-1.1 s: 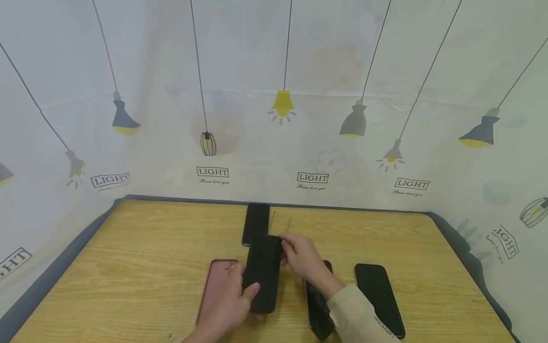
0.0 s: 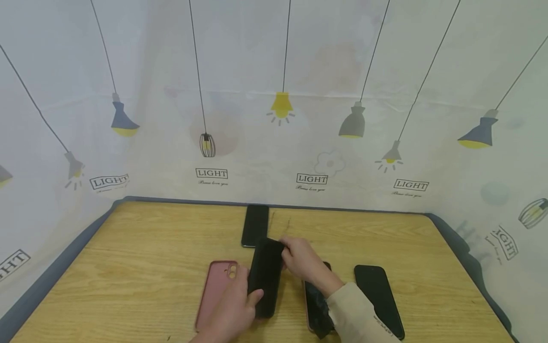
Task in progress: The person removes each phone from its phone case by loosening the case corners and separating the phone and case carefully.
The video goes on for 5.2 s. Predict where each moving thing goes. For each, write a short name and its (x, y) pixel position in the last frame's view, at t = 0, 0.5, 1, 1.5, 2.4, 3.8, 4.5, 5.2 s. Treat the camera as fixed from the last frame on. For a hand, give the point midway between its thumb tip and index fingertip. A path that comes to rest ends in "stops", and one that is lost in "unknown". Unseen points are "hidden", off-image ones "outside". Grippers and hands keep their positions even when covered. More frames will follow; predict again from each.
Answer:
black-screen phone with silver edge: (265, 277) (264, 276) (264, 275) (264, 275) (264, 273) (262, 265) (253, 249) (252, 246)
black phone case: (265, 278) (264, 277) (263, 276) (263, 276) (263, 274) (261, 267) (252, 251) (251, 248)
left hand: (262, 277) (261, 276) (262, 275) (262, 274) (260, 273) (259, 266) (251, 252) (249, 249)
right hand: (280, 245) (279, 240) (278, 239) (279, 238) (277, 236) (276, 229) (266, 253) (265, 263)

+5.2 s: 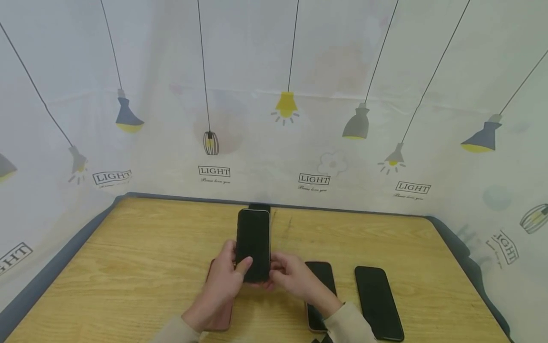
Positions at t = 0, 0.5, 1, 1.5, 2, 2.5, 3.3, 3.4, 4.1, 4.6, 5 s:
black-screen phone with silver edge: (253, 245) (254, 245) (254, 244) (252, 243) (251, 244) (250, 244) (254, 250) (255, 249) (256, 252) (260, 251) (264, 251)

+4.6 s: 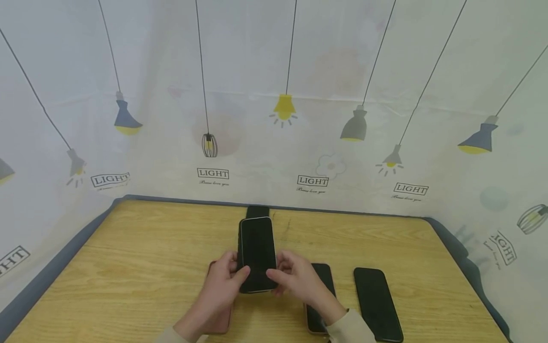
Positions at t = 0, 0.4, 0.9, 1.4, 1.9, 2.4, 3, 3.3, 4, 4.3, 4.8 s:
black-screen phone with silver edge: (259, 253) (263, 253) (270, 250) (276, 245) (282, 235) (291, 231) stops
black phone case: (254, 257) (253, 259) (253, 259) (253, 263) (255, 268) (258, 276) (260, 282) (260, 283) stops
left hand: (250, 259) (251, 259) (250, 261) (249, 264) (250, 270) (249, 278) (252, 280) (253, 283) stops
right hand: (271, 265) (276, 263) (282, 259) (286, 254) (292, 244) (298, 240) (302, 240) (302, 239) (302, 236) (299, 240) (298, 242)

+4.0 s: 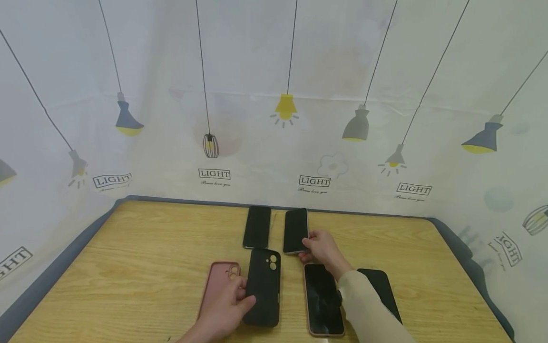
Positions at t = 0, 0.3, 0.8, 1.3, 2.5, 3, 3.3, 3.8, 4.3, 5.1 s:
black phone case: (263, 287) (263, 287) (262, 289) (264, 293) (270, 303) (268, 298) stops
left hand: (256, 287) (256, 286) (256, 287) (258, 290) (255, 301) (270, 296) (292, 302) (313, 296) (322, 292) (324, 291)
right hand: (304, 237) (300, 241) (300, 242) (304, 241) (310, 239) (317, 241) (322, 243) (330, 248) (333, 249) (340, 249)

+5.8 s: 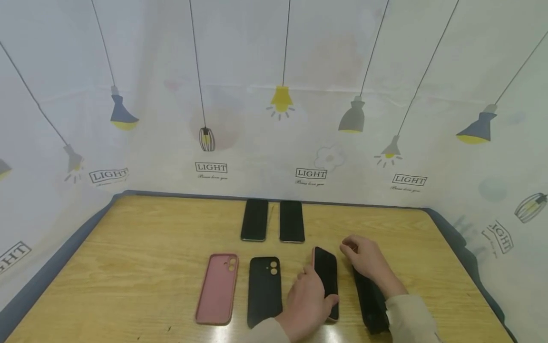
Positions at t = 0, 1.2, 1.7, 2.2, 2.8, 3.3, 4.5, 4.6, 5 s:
phone in pink case: (325, 282) (306, 274) (302, 272) (303, 272) (304, 272) (306, 277) stops
left hand: (323, 278) (299, 268) (293, 268) (293, 272) (295, 272) (300, 277) stops
right hand: (338, 242) (319, 247) (317, 243) (319, 242) (316, 238) (318, 242) stops

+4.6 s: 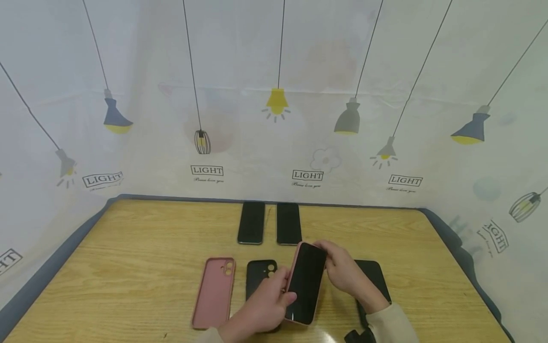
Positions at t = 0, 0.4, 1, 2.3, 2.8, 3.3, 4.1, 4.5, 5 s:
phone in pink case: (305, 283) (304, 283) (304, 281) (290, 260) (287, 255) (287, 254) (290, 255) (289, 254) (286, 252)
left hand: (297, 282) (296, 280) (294, 277) (282, 260) (279, 256) (280, 256) (282, 257) (281, 255) (278, 254)
right hand: (317, 247) (317, 248) (318, 244) (303, 253) (297, 262) (297, 268) (301, 272) (298, 269) (296, 266)

